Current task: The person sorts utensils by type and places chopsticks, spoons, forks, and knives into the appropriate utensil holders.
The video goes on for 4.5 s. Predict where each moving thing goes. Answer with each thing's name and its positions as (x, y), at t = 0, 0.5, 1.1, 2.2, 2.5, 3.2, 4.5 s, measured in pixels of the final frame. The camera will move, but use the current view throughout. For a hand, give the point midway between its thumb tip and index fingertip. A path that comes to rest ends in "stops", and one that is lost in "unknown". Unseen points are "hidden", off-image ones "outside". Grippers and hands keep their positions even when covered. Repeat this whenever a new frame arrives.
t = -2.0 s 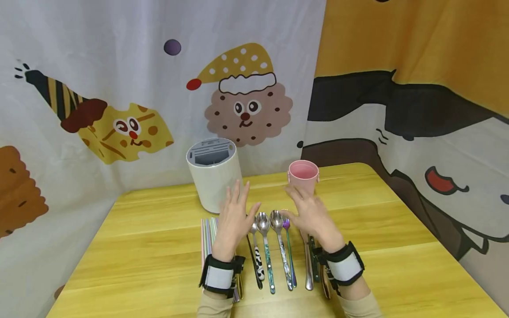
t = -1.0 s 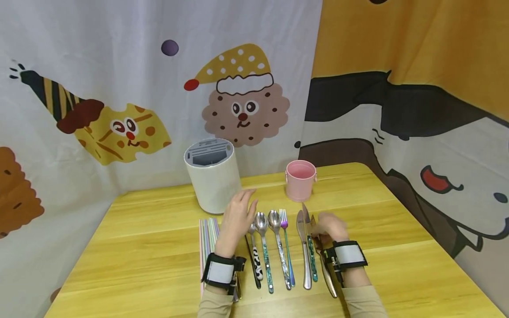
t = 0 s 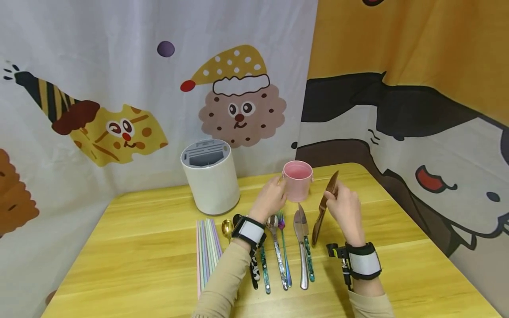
copper table knife: (324, 205) (331, 186) (324, 169) (306, 174) stops
knife with green patterned handle: (306, 242) (306, 242) (306, 242) (306, 242) (306, 242) (306, 242) (307, 209)
right hand: (333, 195) (342, 180) (335, 166) (312, 177) (311, 190) (307, 232) (315, 202)

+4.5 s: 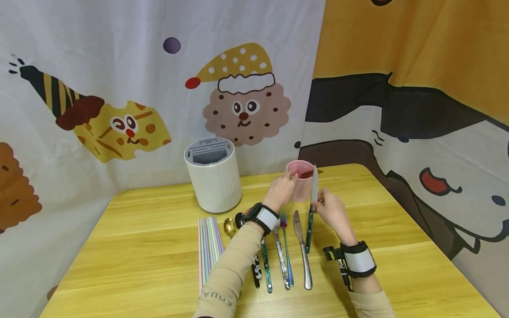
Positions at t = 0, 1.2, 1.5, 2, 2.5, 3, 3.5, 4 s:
knife with green patterned handle: (312, 209) (328, 178) (322, 179) (316, 178) (311, 175) stops
right hand: (319, 202) (334, 176) (327, 180) (319, 178) (314, 182) (312, 188) (311, 210) (304, 230)

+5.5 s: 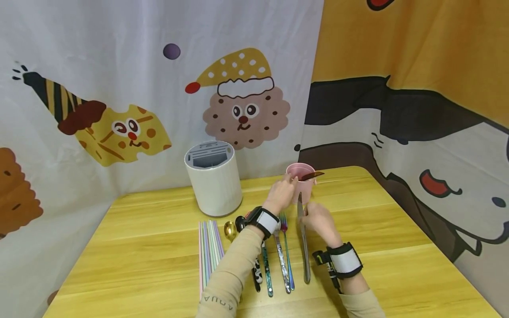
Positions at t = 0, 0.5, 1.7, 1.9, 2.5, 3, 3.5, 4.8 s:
silver table knife: (304, 237) (305, 213) (316, 183) (314, 184) (313, 184) (314, 175) stops
left hand: (297, 184) (298, 184) (298, 184) (298, 185) (298, 184) (298, 185) (298, 185) (240, 201)
right hand: (307, 222) (309, 202) (319, 183) (317, 185) (315, 184) (315, 183) (312, 186) (305, 191)

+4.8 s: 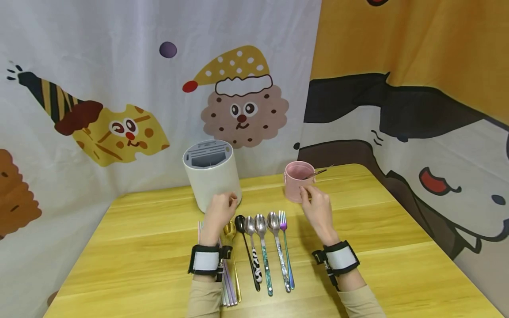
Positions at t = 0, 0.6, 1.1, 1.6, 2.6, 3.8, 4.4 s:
pink chopstick: (200, 231) (200, 231) (200, 231) (197, 250) (170, 214) (173, 178) (179, 150)
left hand: (239, 201) (197, 238) (198, 251) (199, 252) (170, 210) (175, 178) (186, 154)
right hand: (304, 190) (286, 191) (233, 171) (222, 171) stops

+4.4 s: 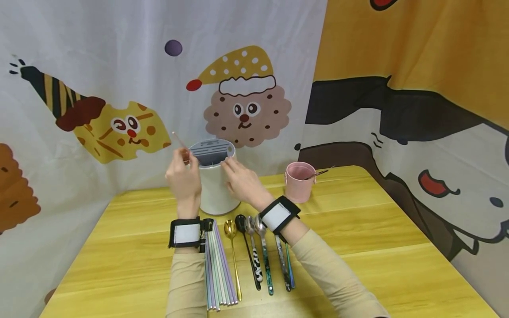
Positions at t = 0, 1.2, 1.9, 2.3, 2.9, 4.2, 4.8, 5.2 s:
pale green chopstick: (207, 267) (207, 267) (207, 267) (207, 267) (205, 250) (170, 191) (165, 187) (170, 162)
left hand: (190, 152) (197, 196) (197, 241) (202, 247) (202, 242) (170, 194) (163, 186) (169, 163)

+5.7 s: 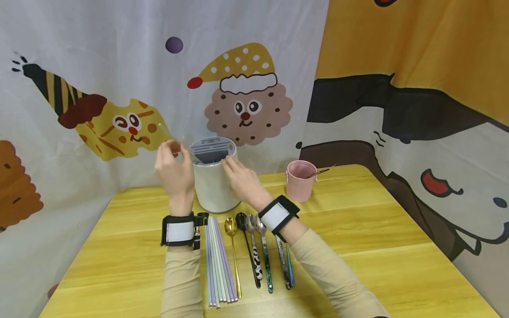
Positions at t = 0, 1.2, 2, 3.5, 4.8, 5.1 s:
pale green chopstick: (180, 145) (210, 152) stops
pale blue chopstick: (208, 262) (208, 262) (208, 262) (199, 243) (167, 194) (158, 195)
left hand: (181, 144) (197, 186) (198, 234) (203, 233) (181, 187) (179, 186)

